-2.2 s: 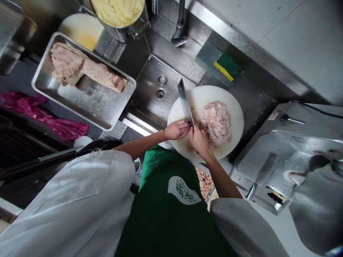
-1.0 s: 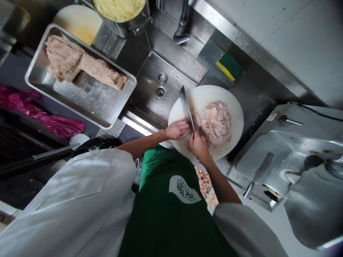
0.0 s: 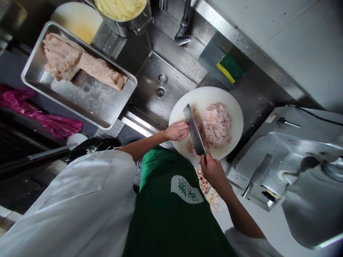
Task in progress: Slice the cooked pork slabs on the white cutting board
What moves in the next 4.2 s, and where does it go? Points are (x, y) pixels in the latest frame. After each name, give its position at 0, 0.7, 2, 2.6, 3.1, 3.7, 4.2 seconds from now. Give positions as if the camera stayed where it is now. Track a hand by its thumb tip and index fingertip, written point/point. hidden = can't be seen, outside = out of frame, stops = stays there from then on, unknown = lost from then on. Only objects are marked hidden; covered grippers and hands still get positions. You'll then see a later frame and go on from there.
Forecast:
steel cleaver: (195, 131) (194, 133) (195, 136) (195, 138) (188, 114) (185, 107) (191, 129)
right hand: (202, 158)/(202, 160) (202, 161)/(201, 163) (199, 161)/(198, 164) (202, 168)/(202, 172) (193, 138)/(193, 140) (190, 134)/(189, 135) (194, 151)/(193, 153)

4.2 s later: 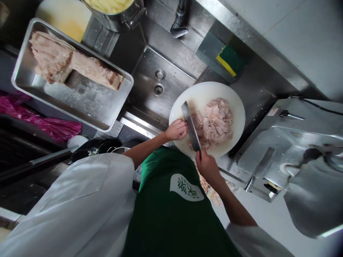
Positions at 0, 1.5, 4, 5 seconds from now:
steel cleaver: (191, 127) (194, 138) (235, 148) (192, 132)
left hand: (186, 131)/(188, 131) (186, 131)/(187, 130) (191, 127)/(189, 112) (184, 134)/(185, 128)
right hand: (196, 150)/(195, 151) (198, 159)/(197, 161) (223, 168)/(221, 172) (192, 155)/(191, 154)

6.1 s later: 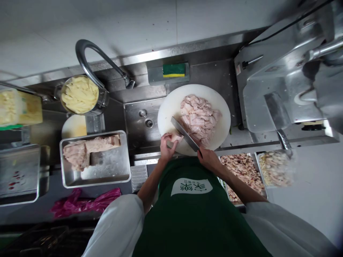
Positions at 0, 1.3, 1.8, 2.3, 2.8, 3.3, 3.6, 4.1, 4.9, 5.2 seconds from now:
steel cleaver: (185, 134) (183, 125) (179, 124) (181, 127) (192, 139) (174, 122) (187, 133) (177, 123) (182, 130) (184, 132)
left hand: (177, 142)/(172, 139) (181, 141)/(175, 132) (184, 141)/(177, 132) (182, 137)/(183, 136) stops
right hand: (198, 152)/(198, 152) (196, 141)/(196, 141) (191, 140)/(192, 139) (193, 144)/(194, 144) (207, 158)/(204, 156) (191, 141)/(191, 138) (202, 151)/(203, 150) (190, 139)/(192, 138) (198, 146)/(200, 146) (196, 147)/(197, 147)

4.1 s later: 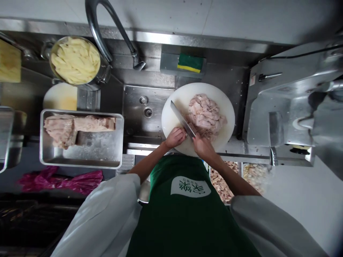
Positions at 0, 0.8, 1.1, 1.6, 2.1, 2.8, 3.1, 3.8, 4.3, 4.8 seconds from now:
steel cleaver: (183, 119) (187, 128) (188, 130) (185, 121) (185, 125) (184, 135) (188, 136) (190, 140) (183, 130) (176, 119)
left hand: (186, 135)/(187, 135) (185, 136)/(187, 135) (185, 136)/(187, 135) (186, 137)/(182, 129) (182, 132)/(179, 130) (183, 137)/(183, 136) stops
right hand: (194, 139)/(194, 137) (200, 148)/(201, 147) (198, 148)/(198, 148) (196, 137)/(197, 137) (195, 141)/(195, 140) (200, 158)/(197, 156) (203, 162)/(201, 161) (203, 162)/(202, 163) (196, 149)/(196, 149) (187, 138)/(188, 135)

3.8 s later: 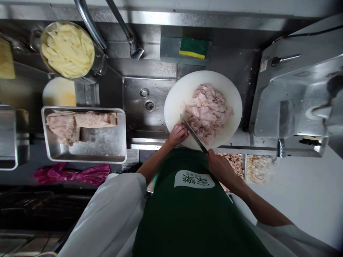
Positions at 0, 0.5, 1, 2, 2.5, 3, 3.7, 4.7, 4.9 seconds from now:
steel cleaver: (194, 134) (187, 124) (179, 112) (185, 116) (191, 133) (176, 111) (177, 114) (180, 114) (184, 120)
right hand: (208, 156)/(207, 157) (201, 144)/(201, 144) (192, 132)/(192, 129) (196, 133)/(197, 131) (204, 155)/(203, 156) (190, 133)/(190, 131) (191, 135)/(191, 134) (191, 131)/(192, 131) (197, 140)/(197, 138)

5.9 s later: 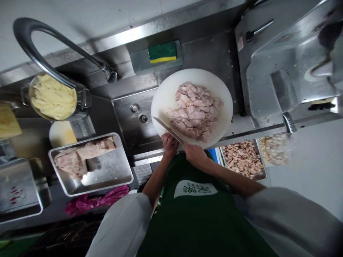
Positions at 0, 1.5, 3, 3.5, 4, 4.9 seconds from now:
steel cleaver: (168, 131) (165, 123) (179, 141) (170, 134) (168, 128) (176, 134)
right hand: (192, 150)/(188, 149) (185, 142)/(182, 139) (202, 159)/(196, 157) (192, 152)/(188, 151) (191, 146)/(187, 141) (195, 153)/(194, 153)

